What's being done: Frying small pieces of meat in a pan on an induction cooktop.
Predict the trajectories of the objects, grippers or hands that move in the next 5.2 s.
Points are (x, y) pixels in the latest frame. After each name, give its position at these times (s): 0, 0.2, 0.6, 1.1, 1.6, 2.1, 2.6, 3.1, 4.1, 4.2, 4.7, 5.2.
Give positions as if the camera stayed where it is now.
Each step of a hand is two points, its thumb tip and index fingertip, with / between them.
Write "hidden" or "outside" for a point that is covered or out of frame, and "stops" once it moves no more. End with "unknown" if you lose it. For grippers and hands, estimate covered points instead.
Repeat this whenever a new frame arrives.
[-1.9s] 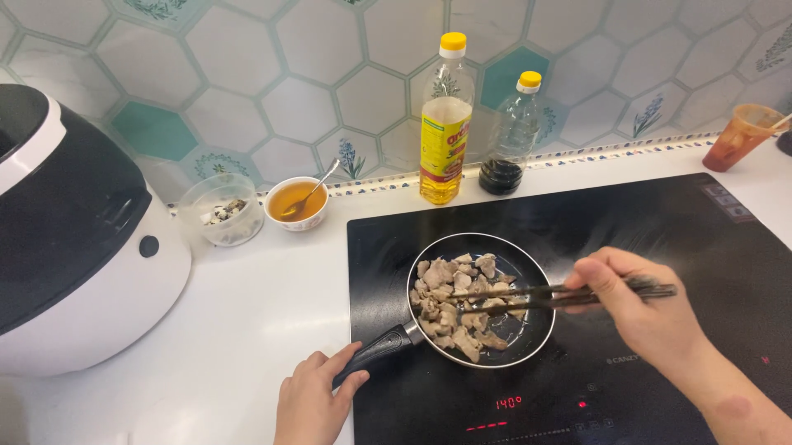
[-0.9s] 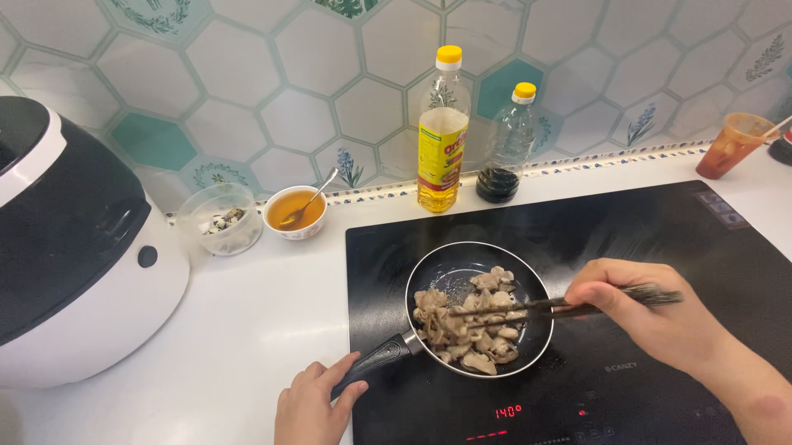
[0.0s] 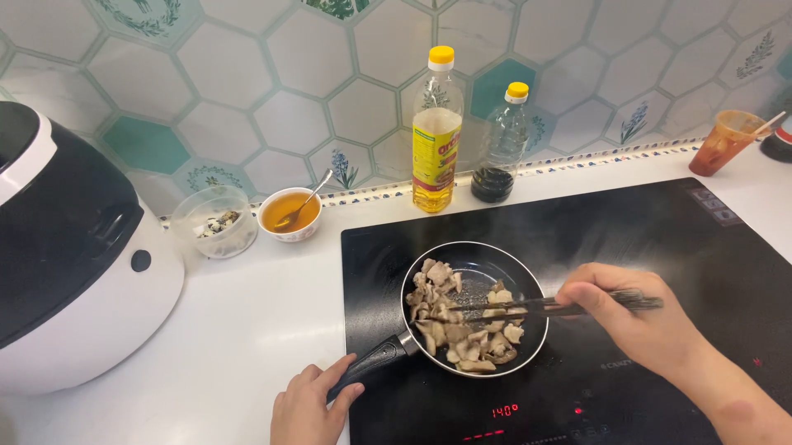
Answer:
pair of dark chopsticks: (554, 307) (527, 337) (550, 261) (514, 323) (555, 276) (534, 331) (578, 298) (542, 292) (571, 289) (576, 283) (547, 351) (576, 265)
small pieces of meat: (463, 318) (463, 317) (473, 312) (473, 324) (475, 315) (471, 319) (471, 312) (461, 309) (462, 309) (464, 310) (457, 309) (464, 301)
right hand: (571, 291)/(567, 301) (544, 324)/(539, 337) (564, 251)/(556, 255) (533, 288)/(530, 310) (560, 261)/(567, 269) (538, 327)/(551, 336) (570, 274)/(580, 291) (571, 273)/(555, 285) (585, 288)/(583, 293) (595, 281)/(589, 286) (555, 341)/(557, 351) (588, 253)/(582, 260)

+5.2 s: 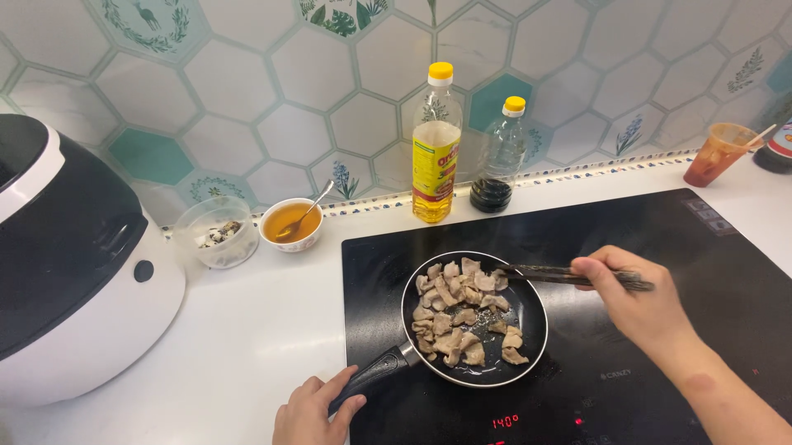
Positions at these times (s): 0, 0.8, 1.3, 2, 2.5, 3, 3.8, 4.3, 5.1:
pair of dark chopsticks: (573, 276) (552, 297) (525, 312) (543, 273) (529, 342) (558, 290) (546, 295) (541, 343) (520, 335)
small pieces of meat: (463, 311) (471, 316) (469, 328) (477, 317) (465, 321) (471, 313) (459, 311) (454, 320) (456, 319)
right hand: (584, 264)/(579, 270) (564, 290)/(559, 298) (537, 305)/(535, 309) (551, 263)/(552, 268) (538, 323)/(541, 335) (558, 276)/(570, 281) (551, 287)/(563, 298) (552, 331)/(555, 341) (515, 358)/(528, 347)

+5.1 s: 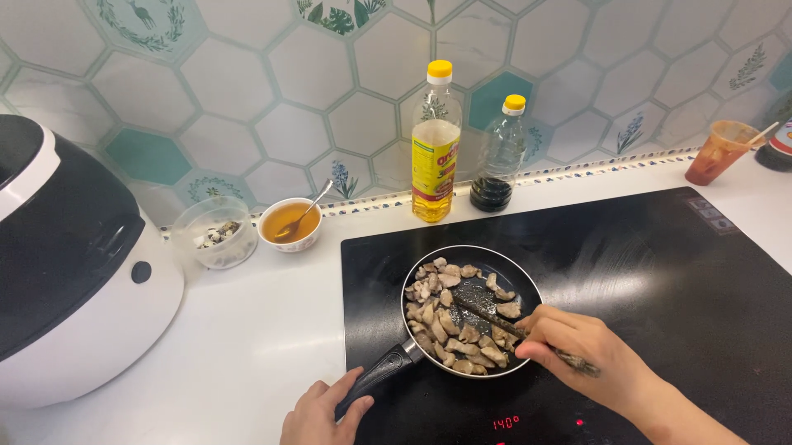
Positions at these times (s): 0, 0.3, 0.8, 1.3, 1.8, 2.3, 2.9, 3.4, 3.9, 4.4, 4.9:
pair of dark chopsticks: (522, 334) (520, 356) (518, 364) (497, 292) (500, 318) (501, 285) (480, 301) (531, 262) (534, 290) (527, 291) (511, 310)
small pieces of meat: (458, 318) (457, 318) (457, 318) (457, 321) (466, 321) (464, 320) (468, 322) (484, 318) (480, 321) (483, 315) (476, 330)
right hand: (518, 357)/(531, 346) (515, 384)/(535, 371) (511, 399)/(534, 380) (506, 292)/(509, 288) (504, 335)/(502, 322) (510, 280)/(508, 280) (477, 310)/(481, 301) (538, 264)/(534, 262) (532, 289)/(530, 282) (534, 295)/(544, 296) (514, 306)/(521, 304)

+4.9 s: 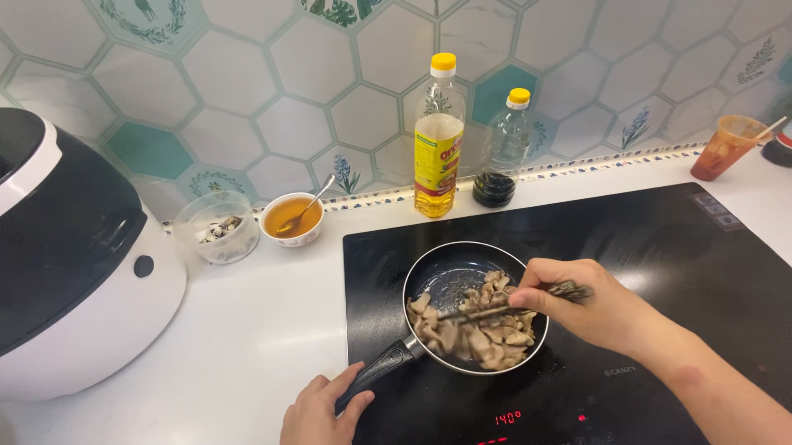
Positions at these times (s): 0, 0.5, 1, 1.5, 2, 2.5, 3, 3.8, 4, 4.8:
pair of dark chopsticks: (512, 305) (550, 272) (545, 303) (558, 262) (535, 298) (524, 288) (514, 289) (505, 312) (550, 265) (519, 295)
small pieces of meat: (476, 325) (483, 312) (474, 315) (477, 307) (450, 294) (447, 306) (473, 311) stops
right hand: (516, 301)/(522, 300) (557, 266)/(556, 273) (553, 283)/(557, 295) (559, 253)/(569, 259) (534, 283)/(540, 299) (530, 282)/(534, 285) (522, 295)/(522, 294) (506, 297)/(504, 305) (557, 250)/(553, 261) (527, 299)/(527, 300)

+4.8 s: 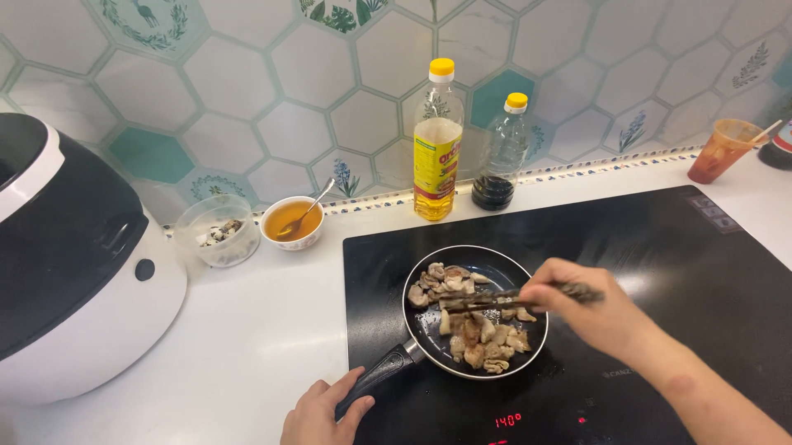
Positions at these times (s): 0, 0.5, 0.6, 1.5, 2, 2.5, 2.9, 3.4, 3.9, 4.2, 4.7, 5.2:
pair of dark chopsticks: (520, 299) (507, 285) (520, 289) (545, 299) (552, 274) (516, 325) (550, 262) (508, 317) (541, 292) (526, 321) (569, 277) (515, 294)
left hand: (369, 404)/(359, 368) (368, 402)/(358, 368) (368, 404)/(358, 368) (369, 403)/(359, 372) (370, 404)/(360, 368) (368, 404)/(358, 369) (368, 404)/(358, 369) (367, 403)/(357, 367) (367, 396)/(356, 361) (392, 392)/(375, 357) outside (361, 399)/(339, 365)
right hand: (527, 303)/(527, 304) (514, 280)/(514, 284) (523, 273)/(522, 286) (553, 280)/(550, 292) (563, 262)/(560, 272) (524, 301)/(523, 320) (559, 249)/(554, 255) (520, 301)/(519, 309) (548, 279)/(550, 282) (539, 297)/(538, 309) (583, 254)/(577, 270) (519, 293)/(522, 291)

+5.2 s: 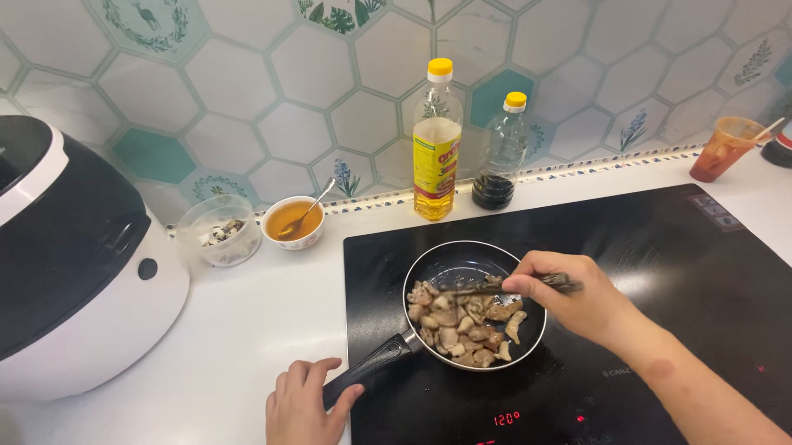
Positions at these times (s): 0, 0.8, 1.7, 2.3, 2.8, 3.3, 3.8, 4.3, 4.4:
pair of dark chopsticks: (507, 287) (522, 269) (552, 270) (541, 288) (558, 313) (550, 271) (506, 287) (554, 261) (566, 253)
small pieces of meat: (463, 323) (473, 310) (472, 304) (462, 298) (451, 305) (449, 300) (455, 318) (465, 311) (466, 310)
right hand: (511, 285)/(514, 284) (534, 267)/(532, 265) (558, 253)/(567, 263) (558, 274)/(550, 287) (564, 284)/(564, 310) (562, 250)/(556, 262) (512, 265)/(508, 278) (562, 243)/(556, 253) (572, 233)/(568, 244)

